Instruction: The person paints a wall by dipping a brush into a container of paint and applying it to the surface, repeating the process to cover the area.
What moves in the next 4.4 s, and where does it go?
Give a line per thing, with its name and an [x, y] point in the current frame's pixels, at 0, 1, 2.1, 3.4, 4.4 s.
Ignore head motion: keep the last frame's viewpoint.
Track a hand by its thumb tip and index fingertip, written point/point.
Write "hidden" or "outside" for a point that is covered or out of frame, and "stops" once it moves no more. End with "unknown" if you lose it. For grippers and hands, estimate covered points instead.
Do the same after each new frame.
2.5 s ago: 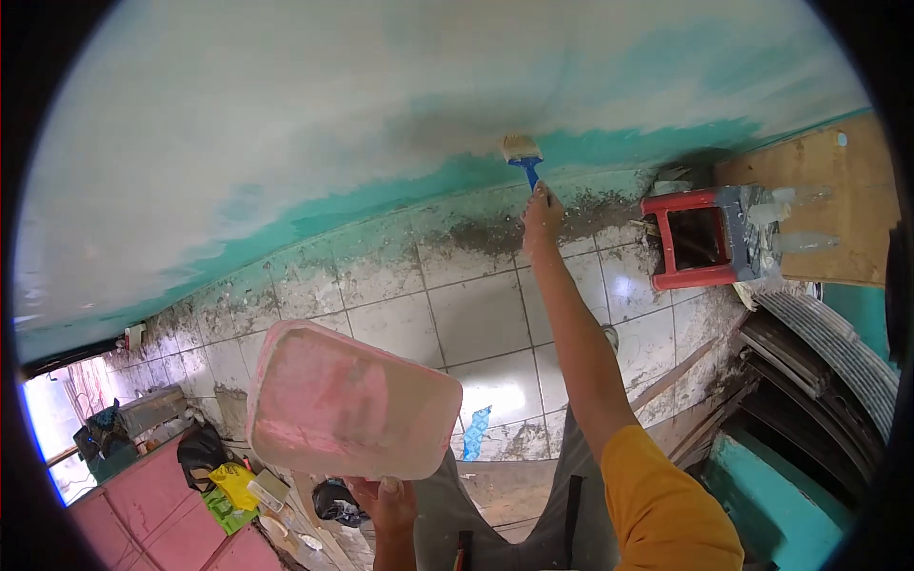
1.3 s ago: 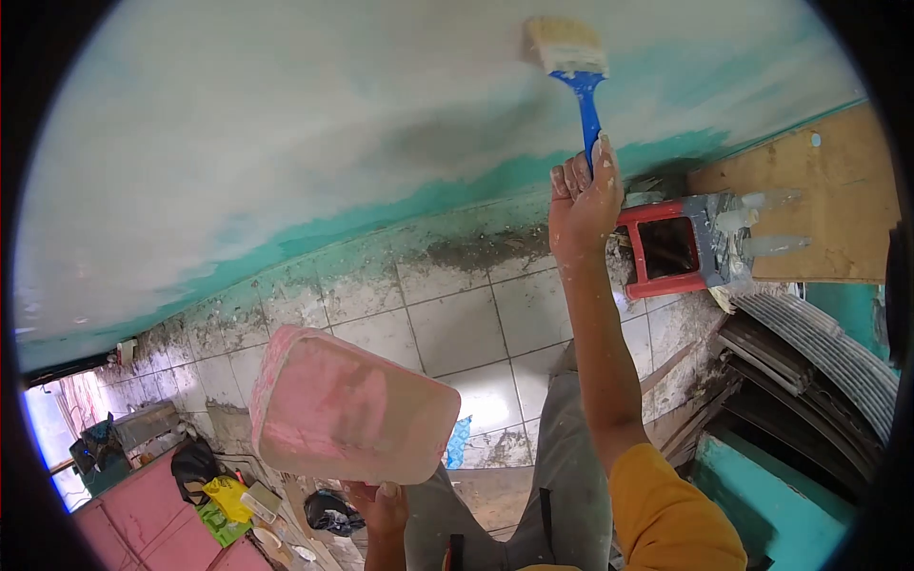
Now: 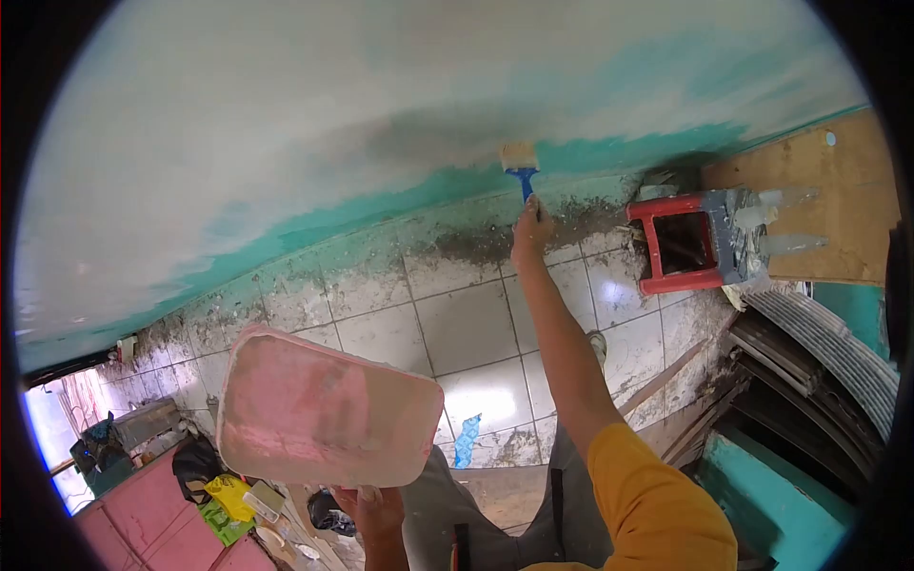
blue-handled paintbrush: [523, 173] [518, 191] hidden hidden hidden
pink plastic paint container: [330, 410] [306, 415] hidden hidden hidden
left hand: [361, 489]/[334, 446] [333, 494]/[307, 450] unknown

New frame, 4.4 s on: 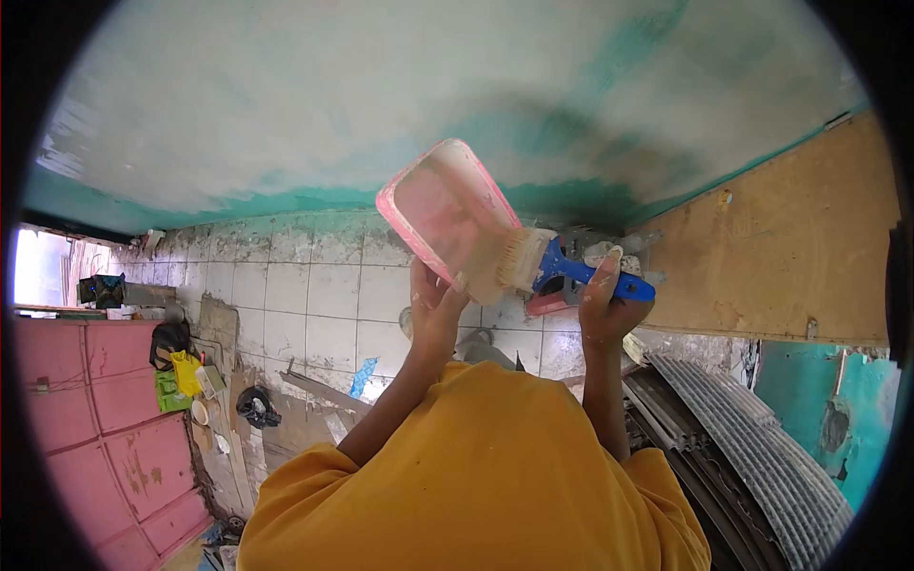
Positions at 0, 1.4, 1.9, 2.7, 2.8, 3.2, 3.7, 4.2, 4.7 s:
blue-handled paintbrush: [554, 266] [438, 184] [444, 174] [442, 171] [442, 185] [443, 149] [448, 182] [448, 132] [457, 180]
pink plastic paint container: [451, 218] [333, 239] [336, 250] [332, 262] [334, 263] [336, 257] [328, 260] [328, 256] hidden
left hand: [463, 277]/[442, 241] [330, 265]/[326, 252] [335, 272]/[328, 261] [331, 284]/[325, 273] [334, 285]/[326, 274] [334, 280]/[328, 268] [326, 285]/[320, 272] [326, 280]/[320, 267] unknown
right hand: [602, 257]/[589, 273] [444, 208]/[445, 202] [446, 192]/[441, 197] [442, 183]/[440, 190] [445, 195]/[441, 202] [447, 168]/[439, 177] [451, 195]/[448, 199] [450, 152]/[444, 164] [458, 190]/[456, 195]

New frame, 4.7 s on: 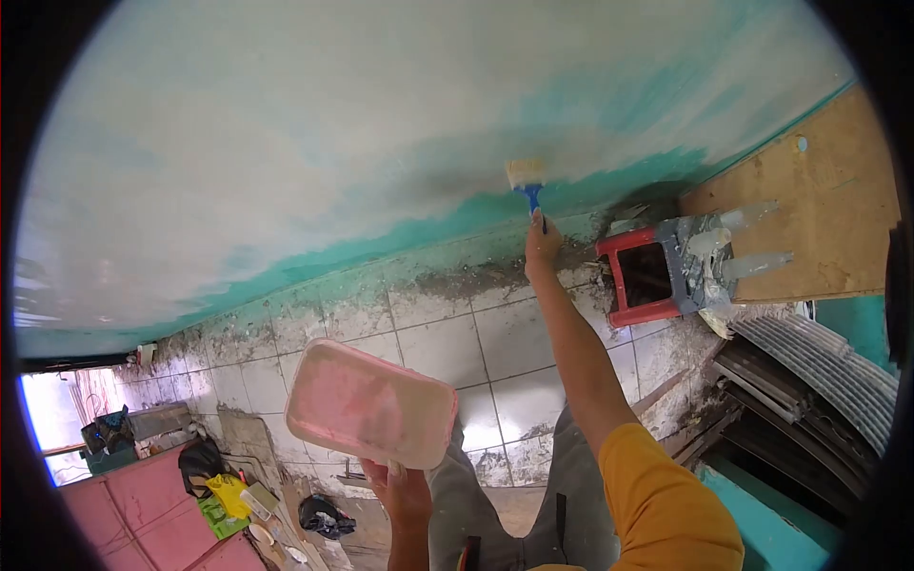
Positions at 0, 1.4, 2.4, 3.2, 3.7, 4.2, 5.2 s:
blue-handled paintbrush: [530, 190] [576, 83] [585, 62] [541, 183] [603, 64] [558, 183] [548, 198]
pink plastic paint container: hidden [378, 401] [366, 394] [380, 390] [342, 379] [385, 413] [393, 410]
right hand: [540, 206]/[532, 213] [600, 127]/[581, 143] [610, 116]/[588, 126] [555, 201]/[543, 213] [622, 116]/[598, 127] [569, 200]/[556, 214] [562, 215]/[548, 225]

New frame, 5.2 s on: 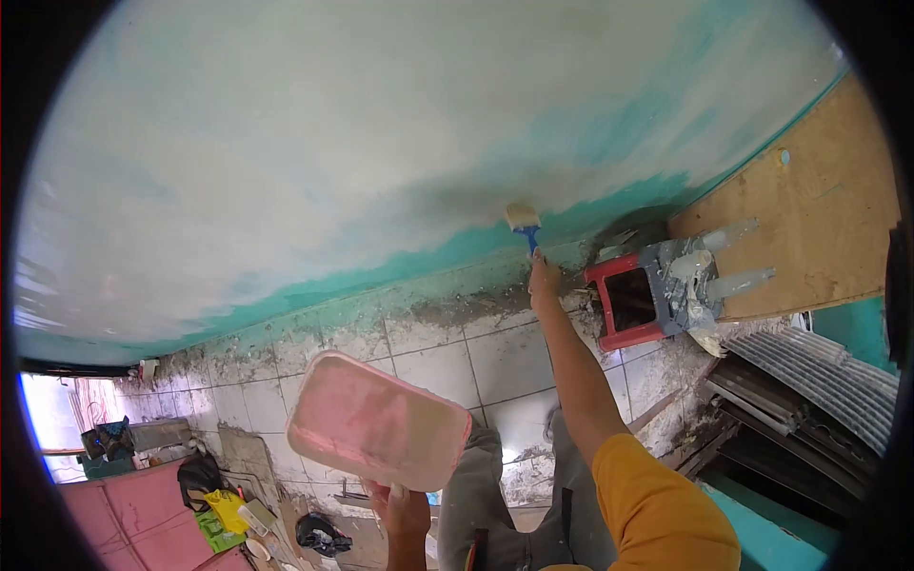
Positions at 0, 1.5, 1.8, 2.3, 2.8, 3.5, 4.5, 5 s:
blue-handled paintbrush: [528, 231] hidden hidden [863, 270] [727, 177] [611, 165] [639, 92] [564, 204]
pink plastic paint container: [378, 423] [847, 380] [784, 311] [614, 182] [626, 257] [461, 354] [456, 406] [451, 416]
left hand: [404, 474]/[374, 444] [836, 500]/[788, 426] [791, 499]/[709, 393] [666, 362]/[582, 263] [706, 356]/[596, 309] [487, 411]/[447, 378] [486, 463]/[440, 428] [481, 473]/[436, 436]

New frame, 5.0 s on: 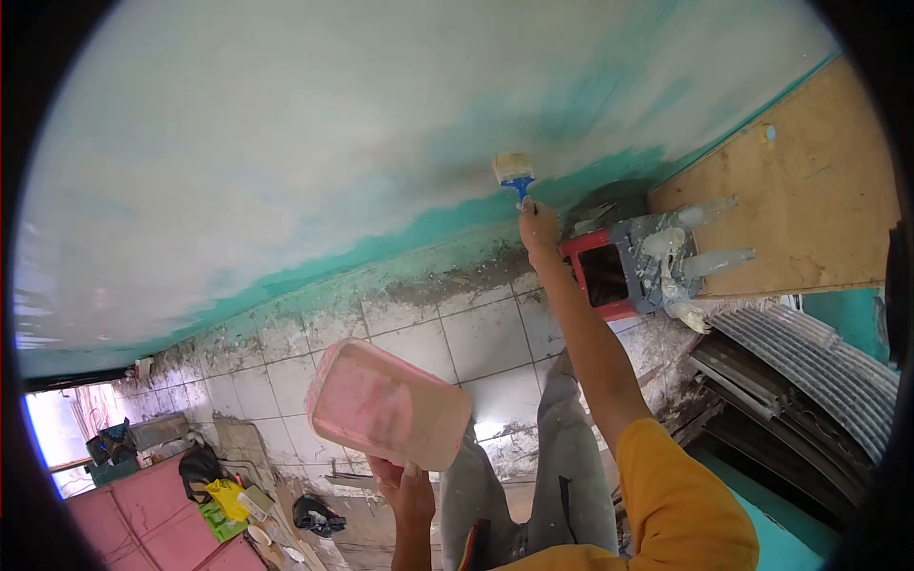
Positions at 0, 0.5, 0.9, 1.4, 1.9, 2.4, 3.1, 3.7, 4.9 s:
blue-handled paintbrush: [518, 184] [529, 89] [501, 193] [503, 68] [493, 201] [520, 89] [485, 166] [654, 223] outside
pink plastic paint container: [388, 405] [386, 406] [376, 412] [380, 414] [374, 417] [384, 413] [371, 416] [356, 373] [242, 548]
left hand: [413, 461]/[378, 424] [411, 463]/[374, 424] [395, 464]/[367, 432] [403, 469]/[369, 431] [394, 471]/[371, 442] [408, 470]/[374, 434] [393, 472]/[363, 437] [386, 463]/[351, 395] outside/[270, 544]
right hand: [527, 197]/[524, 208] [542, 130]/[529, 146] [508, 209]/[507, 216] [531, 120]/[510, 130] [504, 218]/[498, 227] [534, 141]/[513, 152] [494, 182]/[487, 194] [732, 294]/[701, 256] unknown

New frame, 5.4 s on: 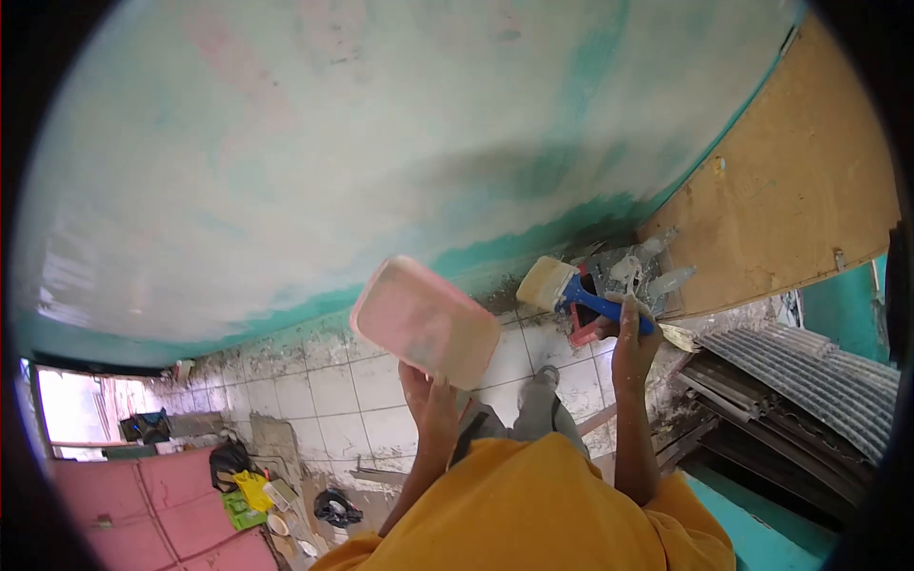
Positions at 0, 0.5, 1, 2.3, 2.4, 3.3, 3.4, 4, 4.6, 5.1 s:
blue-handled paintbrush: [574, 291] [544, 206] [529, 223] [539, 210] [546, 200] [541, 216] [539, 224] [564, 173] [576, 167] [552, 223]
pink plastic paint container: [424, 323] [416, 279] [410, 288] [429, 296] [428, 296] [410, 303] [411, 304] [412, 294] [430, 290] [435, 296]
left hand: [445, 372]/[420, 340] [425, 312]/[409, 295] [413, 315]/[401, 301] [430, 324]/[417, 310] [430, 326]/[416, 309] [411, 330]/[403, 314] [410, 330]/[403, 314] [422, 322]/[407, 308] [435, 320]/[421, 304] [442, 321]/[429, 309]
right hand: [633, 299]/[611, 299] [551, 230]/[546, 235] [537, 236]/[537, 237] [547, 220]/[541, 226] [561, 214]/[552, 216] [554, 221]/[550, 220] [552, 228]/[549, 228] [578, 189]/[572, 184] [590, 176]/[585, 174] [565, 227]/[560, 226]

